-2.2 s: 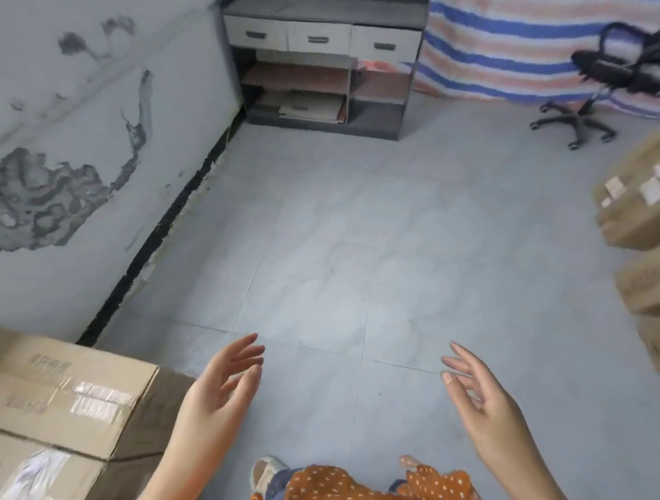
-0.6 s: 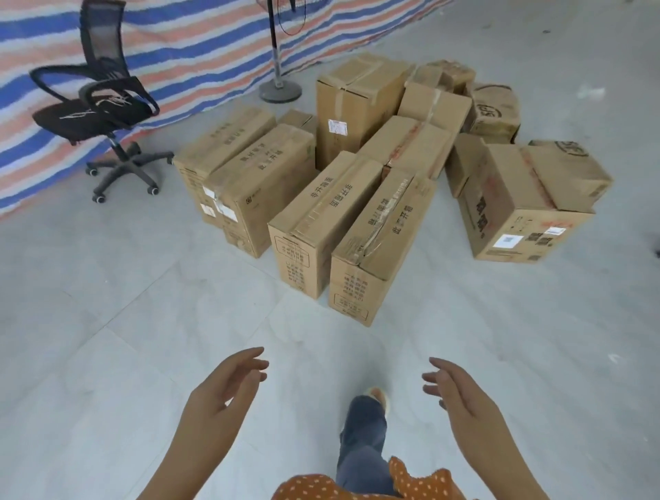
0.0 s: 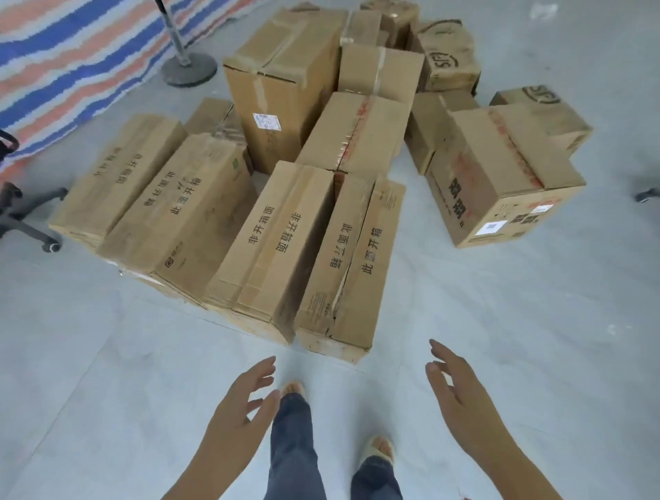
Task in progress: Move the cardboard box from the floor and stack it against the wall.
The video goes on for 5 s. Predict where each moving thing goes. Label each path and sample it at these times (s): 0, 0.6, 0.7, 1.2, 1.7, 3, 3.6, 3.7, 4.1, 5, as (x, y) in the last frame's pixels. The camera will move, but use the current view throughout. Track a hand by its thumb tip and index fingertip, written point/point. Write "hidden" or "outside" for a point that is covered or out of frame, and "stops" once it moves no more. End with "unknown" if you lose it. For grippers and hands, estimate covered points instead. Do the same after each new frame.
long cardboard box with torn tape seam: (351, 266) (354, 267) (350, 274) (361, 262) (378, 244) hidden hidden hidden hidden hidden
left hand: (276, 391)/(279, 361) (313, 312)/(308, 312) (313, 312)/(309, 311) (312, 291)/(311, 285) (330, 292)/(335, 285) unknown
right hand: (429, 364)/(427, 339) (362, 327)/(372, 326) (360, 327)/(370, 325) (378, 298)/(383, 293) (438, 270)/(430, 253) unknown

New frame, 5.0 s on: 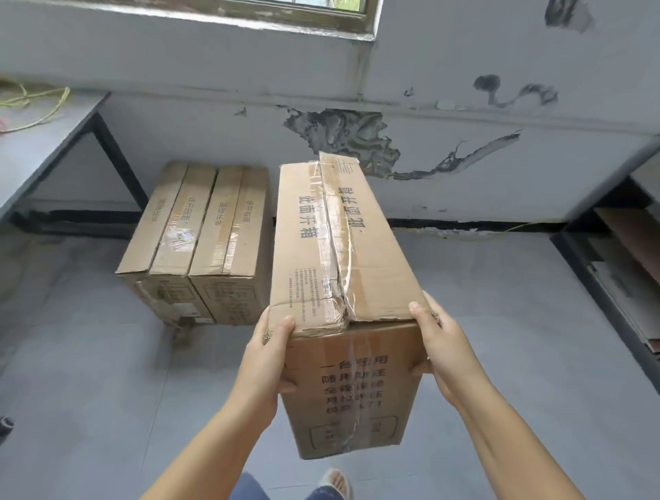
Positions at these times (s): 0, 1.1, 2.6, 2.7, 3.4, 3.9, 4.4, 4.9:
long cardboard box with torn tape seam: (342, 299) (297, 211) (291, 221) (291, 221) (291, 221) (291, 221) (291, 221) hidden
left hand: (285, 318)/(290, 299) (273, 238)/(269, 234) (265, 216)/(274, 211) (257, 217)/(265, 209) (294, 239)/(313, 236) outside unknown
right hand: (413, 301)/(411, 285) (329, 238)/(329, 230) (355, 213)/(344, 212) (366, 218)/(352, 219) (419, 393)/(411, 367) outside unknown

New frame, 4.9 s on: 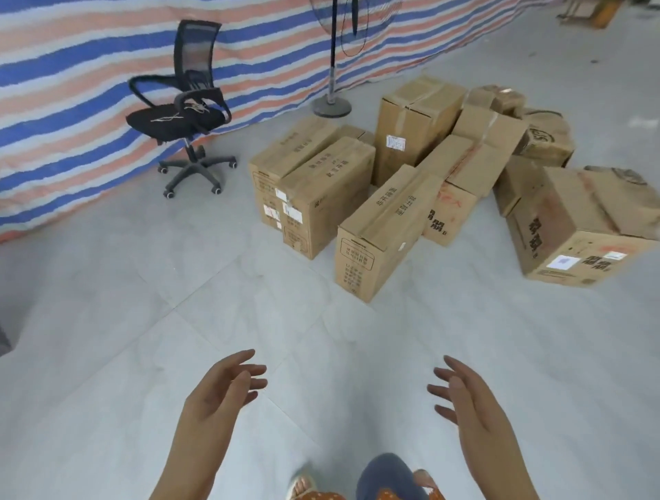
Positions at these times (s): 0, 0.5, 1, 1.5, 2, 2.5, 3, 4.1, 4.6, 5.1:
long cardboard box with brown tape: (387, 229) (387, 229) (387, 229) (387, 229) (387, 232) (389, 208) (414, 139) (373, 86) (284, 144) (96, 345)
left hand: (243, 377)/(258, 358) (309, 206)/(320, 196) (331, 158)/(338, 155) (346, 198)/(349, 198) (351, 217)/(354, 224) (362, 172)/(367, 169) (368, 106)/(371, 105) (358, 74)/(358, 63) (281, 147)/(276, 134) (71, 438)/(47, 416)
right hand: (452, 379)/(440, 359) (477, 210)/(463, 209) (455, 182)/(447, 179) (405, 231)/(401, 231) (391, 232)/(387, 231) (406, 186)/(410, 184) (421, 118)/(423, 104) (422, 69)/(421, 55) (334, 111)/(323, 104) (163, 266)/(135, 269)

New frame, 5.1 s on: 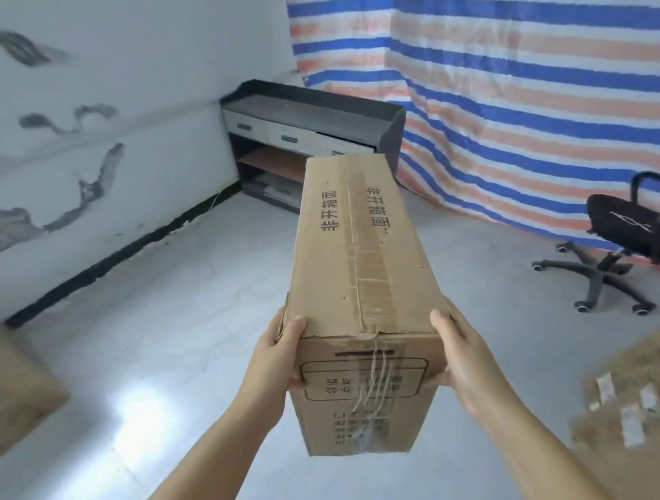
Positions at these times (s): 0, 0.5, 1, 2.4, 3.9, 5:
long cardboard box with brown tape: (361, 297) (204, 274) (82, 279) (49, 314) (42, 319) (42, 319)
left hand: (302, 317)/(311, 298) (121, 288)/(127, 274) outside outside outside outside
right hand: (435, 312)/(422, 293) (233, 244)/(225, 234) (82, 224)/(78, 221) (58, 304)/(58, 304) outside (60, 316)/(77, 303)

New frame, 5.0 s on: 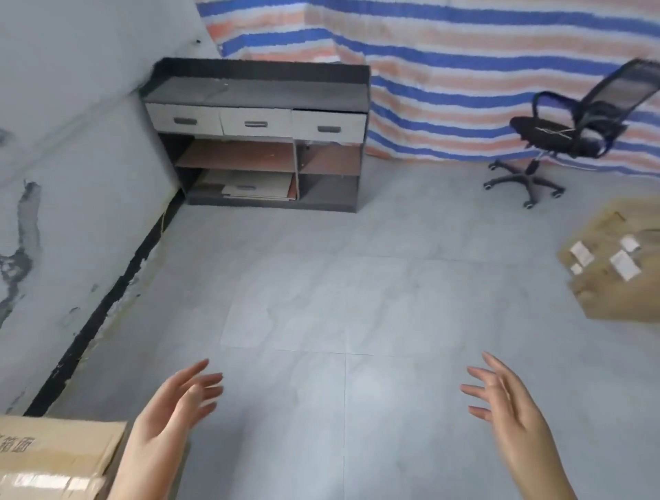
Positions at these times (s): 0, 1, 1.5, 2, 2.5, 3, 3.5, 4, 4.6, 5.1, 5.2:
long cardboard box with white labels: (624, 278) (624, 278) (624, 278) (624, 278) (624, 278) (624, 278) (641, 298) outside outside outside outside
left hand: (194, 385)/(213, 364) (542, 209)/(554, 208) (592, 160)/(605, 161) outside outside outside (643, 234)/(642, 240) outside outside outside outside
right hand: (489, 376)/(478, 355) outside outside outside outside outside outside outside outside outside outside

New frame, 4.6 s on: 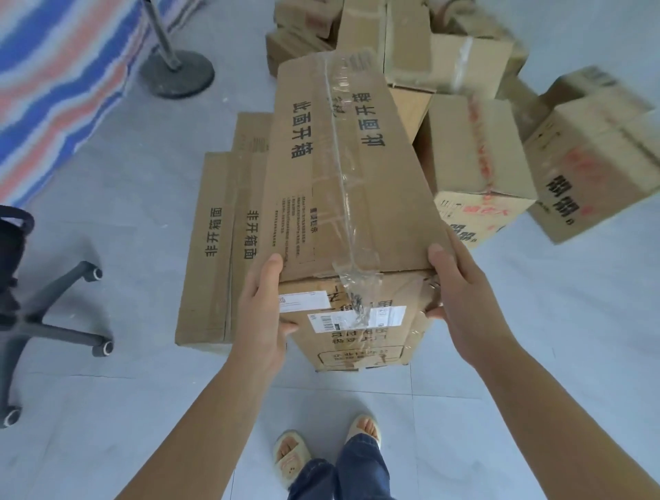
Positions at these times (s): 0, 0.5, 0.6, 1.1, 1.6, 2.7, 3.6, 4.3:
long cardboard box with white labels: (351, 211) (246, 62) (196, 51) outside hidden hidden hidden hidden
left hand: (279, 256)/(286, 245) (67, 172)/(99, 146) outside/(6, 141) unknown
right hand: (432, 247)/(428, 216) (412, 19)/outside outside unknown

